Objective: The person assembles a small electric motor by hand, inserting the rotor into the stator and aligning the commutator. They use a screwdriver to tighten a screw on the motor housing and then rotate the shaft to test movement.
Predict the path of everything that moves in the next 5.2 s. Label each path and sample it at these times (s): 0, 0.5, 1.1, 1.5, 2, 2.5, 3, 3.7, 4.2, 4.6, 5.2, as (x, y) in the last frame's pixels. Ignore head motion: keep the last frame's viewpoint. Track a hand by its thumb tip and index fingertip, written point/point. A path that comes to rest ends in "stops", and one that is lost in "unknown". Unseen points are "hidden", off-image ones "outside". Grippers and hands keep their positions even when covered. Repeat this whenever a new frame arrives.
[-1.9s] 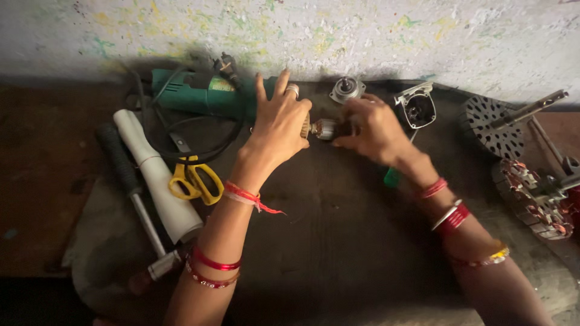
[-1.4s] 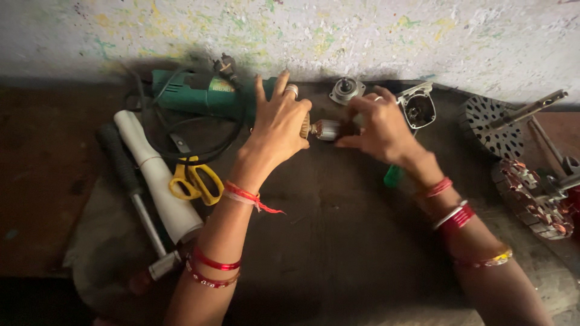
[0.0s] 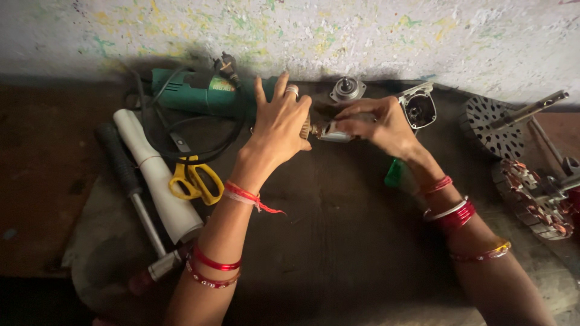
motor rotor with copper commutator and fan: (328, 131) (327, 132) (322, 131) (320, 131) (307, 129) (307, 129) (307, 129) (326, 132) (326, 131) (308, 128) (325, 128)
brown sandpaper strip: (333, 114) (347, 122) (332, 132) (329, 134) (323, 134) (325, 131) (321, 127) (347, 130) (345, 130) (326, 131) (340, 128)
right hand: (344, 129)/(341, 120) (354, 124)/(347, 110) (339, 137)/(335, 112) (328, 151)/(333, 116) (316, 154)/(319, 116) (323, 148)/(322, 115) (325, 139)/(324, 108) (347, 144)/(345, 122) (342, 145)/(337, 123) (327, 144)/(325, 119) (339, 142)/(341, 118)

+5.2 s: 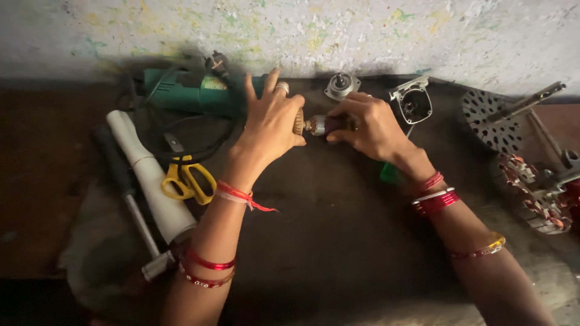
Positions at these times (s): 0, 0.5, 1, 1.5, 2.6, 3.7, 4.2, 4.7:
motor rotor with copper commutator and fan: (319, 125) (318, 131) (314, 126) (316, 126) (324, 131) (327, 101) (316, 100) (313, 94)
brown sandpaper strip: (334, 124) (333, 131) (330, 125) (332, 126) (364, 115) (364, 127) (362, 116) (357, 113)
black rubber bearing cap: hidden hidden hidden hidden (364, 137) (357, 64) (332, 48) (310, 49)
left hand: (303, 142)/(299, 109) (303, 147)/(293, 129) (300, 147)/(290, 122) (300, 142)/(293, 117) (318, 148)/(306, 116) (329, 104)/(324, 111) (317, 98)/(320, 102) (323, 103)/(315, 82)
right hand: (334, 139)/(335, 115) (330, 150)/(330, 117) (321, 143)/(324, 114) (324, 144)/(329, 118) (368, 114)/(361, 96) (359, 122)/(364, 128) (354, 106)/(350, 101) (345, 134)/(348, 111)

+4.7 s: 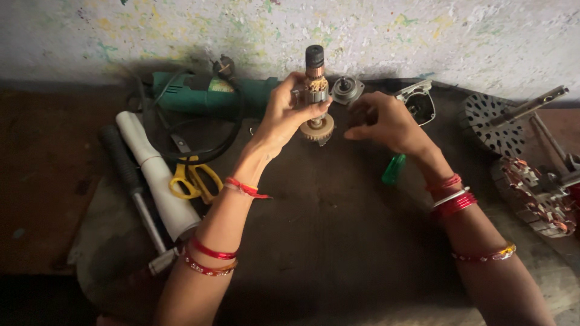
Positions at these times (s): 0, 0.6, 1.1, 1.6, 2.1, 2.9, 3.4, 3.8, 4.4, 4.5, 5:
motor rotor with copper commutator and fan: (317, 97) (305, 83) (327, 108) (329, 110) (323, 112) (316, 118) (319, 124) (325, 129) (322, 126) stops
brown sandpaper strip: (361, 116) (373, 108) (356, 115) (359, 122) (358, 126) (356, 125) (347, 124) (355, 138) (351, 140) (350, 137) (347, 122)
black rubber bearing cap: (314, 54) (300, 29) (351, 75) (353, 78) (354, 87) (344, 99) hidden hidden hidden hidden hidden
left hand: (328, 105)/(319, 85) (317, 87)/(309, 66) (338, 119)/(323, 107) (342, 121)/(326, 102) (333, 126)/(323, 110) (334, 128)/(316, 124) (330, 131)/(319, 128) (337, 137)/(327, 127) (331, 139)/(326, 118) (329, 138)/(326, 118) (326, 138)/(324, 115)
right hand: (348, 136)/(352, 114) (363, 101)/(362, 88) (356, 104)/(356, 99) (348, 104)/(355, 103) (344, 113)/(351, 114) (351, 107)/(355, 101) (339, 115)/(336, 97) (343, 107)/(342, 115) (342, 106)/(345, 114) (341, 105)/(343, 111) (366, 86)/(349, 97)

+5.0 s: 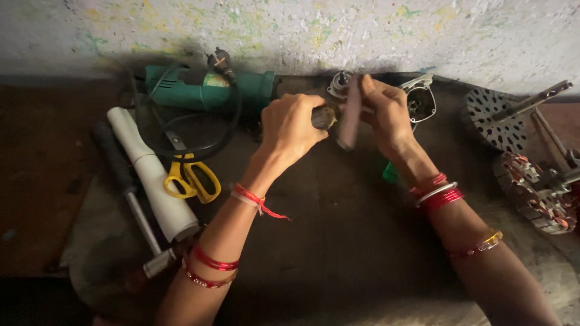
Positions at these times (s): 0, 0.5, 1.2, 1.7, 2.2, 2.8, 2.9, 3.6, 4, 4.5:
motor rotor with copper commutator and fan: (320, 118) (308, 104) (308, 104) (312, 110) (312, 109) (308, 115) (308, 117) (284, 134) (283, 138) (285, 139)
brown sandpaper strip: (350, 116) (330, 146) stops
green-handled screwdriver: (391, 169) (391, 169) (391, 169) (391, 169) (391, 169) (391, 169) (397, 159) (383, 159) (365, 142) (369, 140)
black rubber bearing cap: hidden (343, 86) (344, 86) (347, 92) (346, 90) (331, 97) (330, 100) (317, 119) (317, 121) (317, 124)
left hand: (326, 131)/(325, 108) (323, 116)/(314, 100) (324, 115)/(314, 99) (328, 125)/(319, 103) (327, 123)/(317, 95) (326, 121)/(310, 114) (321, 125)/(308, 120) (302, 127)/(294, 129) (300, 134)/(302, 114) (300, 133)/(305, 121)
right hand: (369, 78)/(351, 90) (364, 90)/(347, 102) (366, 97)/(365, 87) (358, 90)/(348, 93) (342, 105)/(345, 75) (379, 143)/(404, 139) (385, 152)/(414, 144) (390, 163)/(373, 147) (362, 146)/(350, 134) (370, 141)/(353, 130)

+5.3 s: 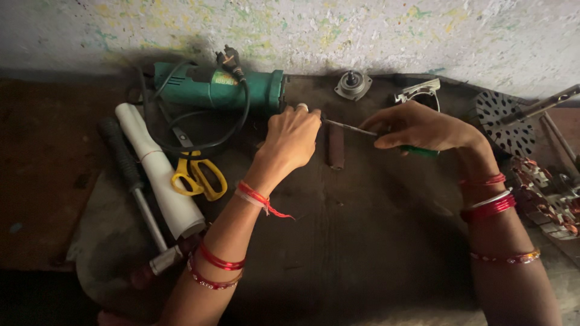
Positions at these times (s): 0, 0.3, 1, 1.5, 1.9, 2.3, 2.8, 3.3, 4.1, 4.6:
motor rotor with copper commutator and fan: (290, 136) (291, 135) (297, 136) (302, 133) (302, 132) (302, 130) (305, 133) (307, 138) (305, 134) (306, 140)
green-handled screwdriver: (382, 137) (382, 138) (370, 113) (376, 108) (374, 112) (367, 115) (376, 111) (383, 106) (375, 110) (392, 104)
black rubber bearing cap: (323, 117) (323, 116) (321, 91) (322, 85) (320, 83) (318, 79) (322, 82) (331, 89) (324, 84) (333, 94)
left hand: (306, 133)/(311, 121) (311, 140)/(308, 127) (324, 112)/(326, 87) (312, 77)/(323, 90) (312, 74)/(324, 84) (312, 73)/(322, 81) (318, 75)/(322, 87) (328, 79)/(323, 104) (319, 72)/(316, 97) (334, 82)/(324, 109)
right hand: (372, 145)/(361, 128) (372, 148)/(364, 132) (367, 122)/(355, 106) (367, 108)/(359, 100) (361, 110)/(355, 101) (353, 109)/(350, 108) (356, 103)/(356, 104) (367, 104)/(365, 103) (358, 102)/(354, 96) (372, 104)/(372, 100)

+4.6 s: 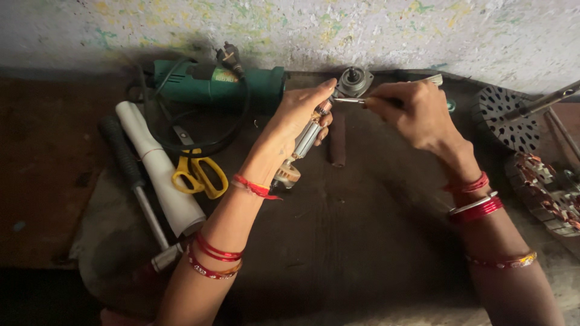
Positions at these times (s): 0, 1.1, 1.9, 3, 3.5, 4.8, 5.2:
motor rotor with copper commutator and fan: (306, 139) (306, 142) (310, 140) (314, 146) (319, 131) (325, 113) (325, 114)
green-handled screwdriver: (391, 103) (394, 106) (366, 138) stops
black rubber bearing cap: (333, 93) (335, 98) (340, 102) (348, 109) (366, 110) (362, 123) (362, 123)
left hand: (334, 82)/(324, 109) (334, 84)/(325, 113) (336, 104)/(334, 112) (347, 128)/(343, 123) (352, 123)/(348, 105) (355, 106)/(349, 87) (352, 107)/(349, 86)
right hand: (372, 104)/(372, 99) (370, 104)/(370, 102) (349, 107)/(338, 91) (353, 97)/(344, 104) (373, 82)/(352, 94) (352, 97)/(374, 84) (353, 98)/(362, 78)

